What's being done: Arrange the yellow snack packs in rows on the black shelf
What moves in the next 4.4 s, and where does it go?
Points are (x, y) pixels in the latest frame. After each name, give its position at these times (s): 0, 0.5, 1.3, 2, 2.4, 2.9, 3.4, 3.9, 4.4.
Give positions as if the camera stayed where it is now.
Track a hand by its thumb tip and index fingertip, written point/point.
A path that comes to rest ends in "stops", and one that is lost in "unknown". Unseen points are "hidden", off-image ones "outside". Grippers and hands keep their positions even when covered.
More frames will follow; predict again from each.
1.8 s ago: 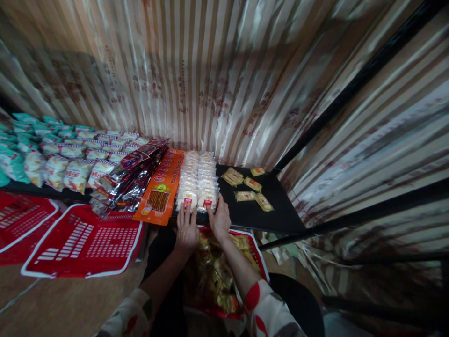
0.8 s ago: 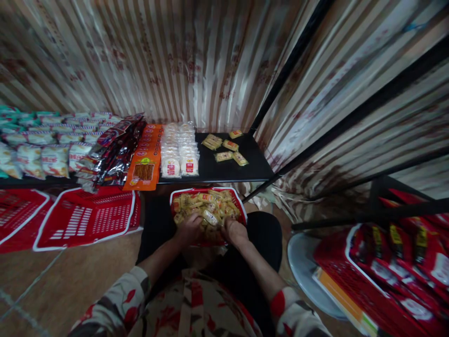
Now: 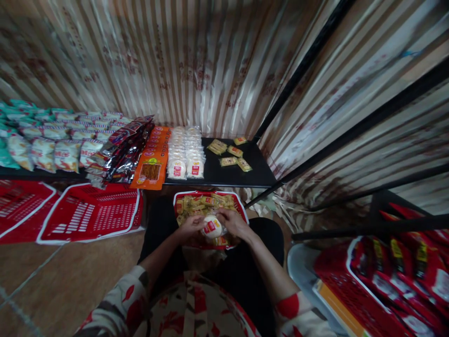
round white rice cracker pack with red label: (211, 227) (203, 207) (179, 173) stops
left hand: (208, 224)/(208, 219) (200, 208)/(199, 208) (180, 187)/(183, 174) (179, 186)/(183, 173) (179, 185)/(183, 173) (179, 185)/(182, 172) (177, 187)/(180, 173) (173, 191)/(178, 183) (178, 189)/(183, 182)
right hand: (218, 215)/(213, 217) (209, 205)/(209, 207) (185, 172)/(184, 171) (197, 173)/(197, 164) (198, 173)/(200, 168) (196, 171)/(199, 169) (205, 179)/(201, 175) (222, 199)/(217, 197) (220, 213)/(215, 210)

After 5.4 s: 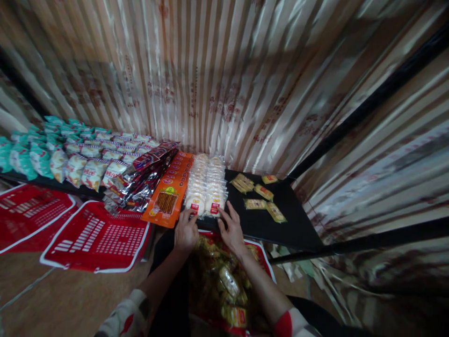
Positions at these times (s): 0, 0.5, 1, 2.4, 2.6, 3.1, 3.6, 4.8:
left hand: (192, 223)/(200, 216) (193, 235)/(200, 227) (188, 235)/(197, 230) (210, 230)/(220, 228) (213, 234)/(222, 233) (209, 246)/(220, 242) (189, 191)/(197, 187) (200, 154)/(202, 153)
right hand: (221, 219)/(217, 208) (243, 252)/(236, 243) (250, 266)/(242, 257) (245, 236)/(237, 234) (269, 242)/(257, 241) (272, 318)/(259, 307) (240, 191)/(233, 187) unknown

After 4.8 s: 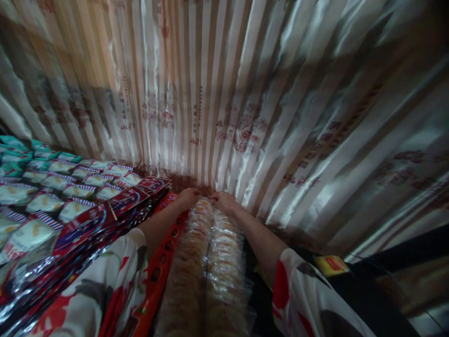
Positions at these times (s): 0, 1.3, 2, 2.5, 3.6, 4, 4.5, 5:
left hand: (197, 198)/(200, 196) (196, 198)/(197, 197) (194, 205)/(196, 206) (192, 205)/(191, 207) (190, 220)/(186, 223) (190, 219)/(191, 219) (187, 226)/(184, 231) (185, 238)/(187, 237)

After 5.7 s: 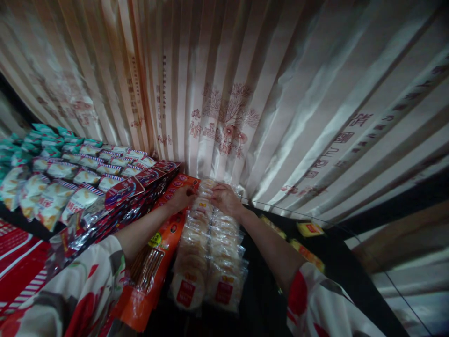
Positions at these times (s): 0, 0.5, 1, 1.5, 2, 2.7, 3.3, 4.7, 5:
left hand: (195, 197)/(194, 197) (194, 207)/(194, 206) (194, 202)/(192, 203) (191, 210)/(190, 211) unknown
right hand: (210, 201)/(211, 201) (210, 201)/(211, 201) (208, 207)/(209, 207) (209, 206)/(209, 205) (209, 210)/(207, 212) (208, 209)/(207, 210) (209, 217)/(209, 221) (200, 226)/(202, 225) (201, 234)/(204, 234)

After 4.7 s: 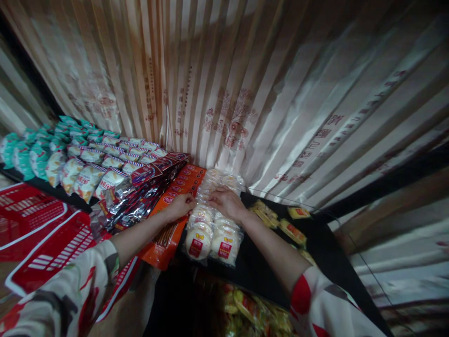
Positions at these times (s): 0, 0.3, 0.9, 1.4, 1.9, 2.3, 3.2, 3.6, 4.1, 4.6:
left hand: (197, 204)/(195, 207) (195, 204)/(192, 205) (192, 210)/(191, 213) (193, 217)/(188, 218) (191, 222)/(190, 223) (192, 219)/(189, 218) (228, 174)/(227, 176) stops
right hand: (208, 203)/(209, 203) (208, 209)/(210, 209) (207, 209)/(209, 208) (208, 213)/(210, 215) (207, 215)/(209, 216) (230, 190)/(227, 191) (240, 182)/(237, 180) stops

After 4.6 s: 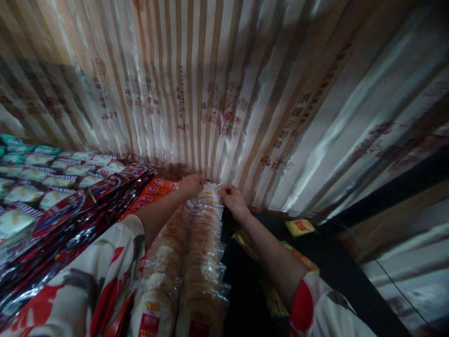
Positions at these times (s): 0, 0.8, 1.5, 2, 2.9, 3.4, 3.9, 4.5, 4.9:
left hand: (201, 186)/(202, 186) (202, 188)/(201, 189) (198, 190)/(200, 191) (201, 197)/(200, 199) (198, 194)/(199, 193) (198, 198)/(198, 199) (197, 198)/(197, 199) (195, 204)/(196, 205) (195, 205)/(195, 205)
right hand: (220, 188)/(219, 191) (219, 194)/(219, 197) (217, 204)/(219, 209) (218, 199)/(218, 202) (216, 204)/(217, 207) (219, 204)/(222, 206) (217, 211)/(219, 215) (218, 208)/(222, 212) (214, 217)/(216, 220)

